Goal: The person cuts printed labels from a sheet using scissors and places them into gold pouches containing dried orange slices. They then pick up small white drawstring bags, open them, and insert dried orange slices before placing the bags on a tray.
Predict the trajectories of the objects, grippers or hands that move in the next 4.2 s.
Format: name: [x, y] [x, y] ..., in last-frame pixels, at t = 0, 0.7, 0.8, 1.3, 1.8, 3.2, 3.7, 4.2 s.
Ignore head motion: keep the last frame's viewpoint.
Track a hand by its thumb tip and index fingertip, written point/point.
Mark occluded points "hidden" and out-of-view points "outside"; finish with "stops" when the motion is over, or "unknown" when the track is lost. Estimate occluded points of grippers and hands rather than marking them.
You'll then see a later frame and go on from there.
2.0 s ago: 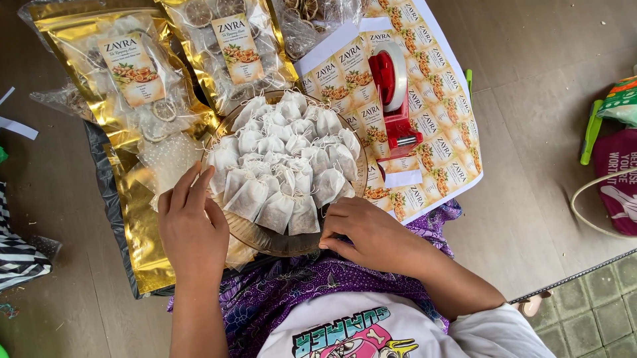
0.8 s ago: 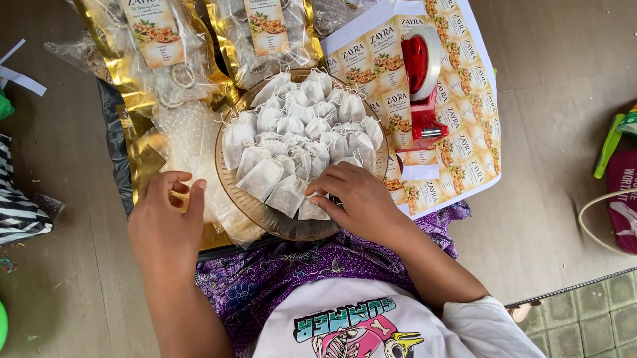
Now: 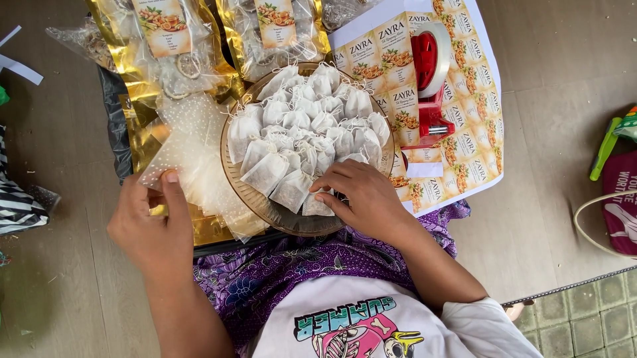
small clear polka-dot plastic sachet: [177, 154] [296, 145] [301, 148] [308, 154] [306, 152] [301, 172] [305, 170] [299, 170]
left hand: [170, 172]/[167, 173] [285, 151]/[281, 156] [294, 159]/[280, 158] [303, 155]/[292, 165] [302, 155]/[287, 166] [308, 160]/[297, 169] [310, 163]/[305, 168] [280, 161]/[271, 116]
right hand: [317, 194]/[316, 191] [330, 154]/[329, 147] [334, 147]/[333, 141] [330, 144]/[327, 139] [322, 159]/[329, 152] [327, 168]/[332, 161] [327, 166]/[322, 163] [322, 182]/[310, 178]

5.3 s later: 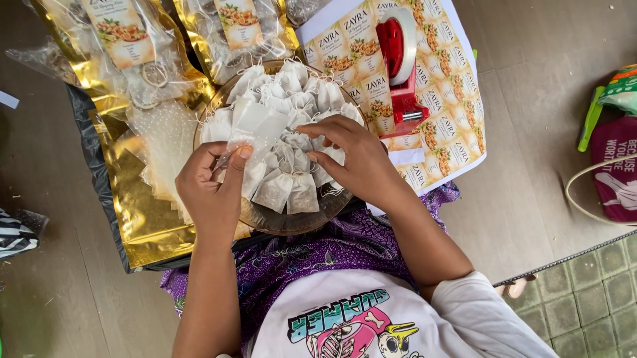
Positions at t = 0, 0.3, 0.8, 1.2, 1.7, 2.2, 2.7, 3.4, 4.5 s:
small clear polka-dot plastic sachet: [251, 134] [255, 136] [261, 134] [260, 136] [265, 143] [265, 151] [272, 150] [271, 148] [276, 157]
white drawstring tea bag: [274, 191] [274, 191] [276, 199] [283, 193] [312, 119] [288, 132] [282, 145] [271, 159] [285, 163]
left hand: [248, 148]/[243, 149] [251, 149]/[245, 152] [258, 151]/[249, 156] [255, 151]/[248, 159] [257, 154]/[256, 159] [271, 157]/[268, 147] [277, 161]/[272, 147] [274, 165]/[269, 151] [265, 159]/[265, 155]
right hand: [312, 155]/[301, 131] [304, 176]/[301, 164] [284, 203]/[284, 185] [295, 193]/[290, 182] [310, 127]/[328, 100] [280, 138]/[288, 113] [292, 134]/[281, 126] [280, 151]/[284, 153] [327, 76]/[324, 45]

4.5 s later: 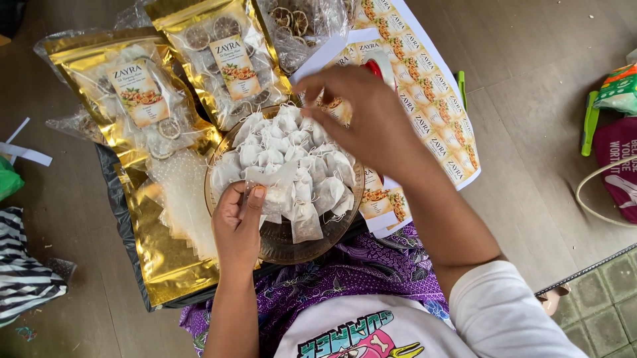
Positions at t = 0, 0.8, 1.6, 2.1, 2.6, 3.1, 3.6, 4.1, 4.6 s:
small clear polka-dot plastic sachet: [271, 189] [275, 189] [272, 181] [269, 190] [267, 200] [260, 195] [254, 194] [252, 192] [257, 176]
white drawstring tea bag: [275, 196] [280, 195] [276, 189] [269, 197] [270, 206] [262, 204] [256, 209] [255, 206] hidden
dried orange slice: hidden hidden [280, 14] [268, 164] [265, 186] [265, 182] [253, 197] [252, 195] [263, 183]
left hand: [261, 192]/[261, 188] [268, 190]/[268, 186] [260, 186]/[262, 185] [257, 181]/[261, 191] [248, 181]/[257, 168] [241, 184]/[241, 167] [235, 183]/[237, 166] [230, 187]/[230, 169] [265, 188]/[253, 169]
right hand: [305, 116]/[299, 91] [304, 61]/[296, 37] [286, 9]/outside [276, 164]/[275, 151] [269, 179]/[265, 171] [276, 179]/[271, 171] [251, 196]/[250, 188] [260, 185]/[258, 184] [266, 187]/[265, 172]

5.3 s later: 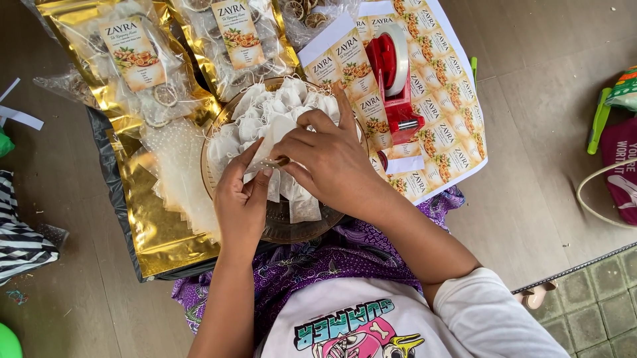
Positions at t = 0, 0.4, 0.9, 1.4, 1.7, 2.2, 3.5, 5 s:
small clear polka-dot plastic sachet: [270, 152] [272, 151] [262, 150] [266, 166] [260, 165] [275, 165] [290, 184] [289, 174]
white drawstring tea bag: hidden hidden hidden hidden [268, 181] [280, 180] [290, 191] [292, 180]
dried orange slice: [279, 160] [277, 165] [274, 170] [272, 176] [268, 173] [283, 171] [292, 186] [294, 175]
left hand: [267, 173]/[261, 143] [276, 176]/[266, 145] [269, 171]/[269, 156] [259, 167]/[268, 160] [247, 164]/[258, 155] [261, 159]/[262, 149] [264, 172]/[268, 171] [267, 170]/[281, 183]
right hand: [283, 165]/[279, 157] [289, 161]/[286, 152] [266, 164]/[268, 151] [271, 164]/[267, 142] [271, 163]/[264, 125] [284, 157]/[288, 148] [306, 159]/[304, 157] [299, 165]/[301, 156]

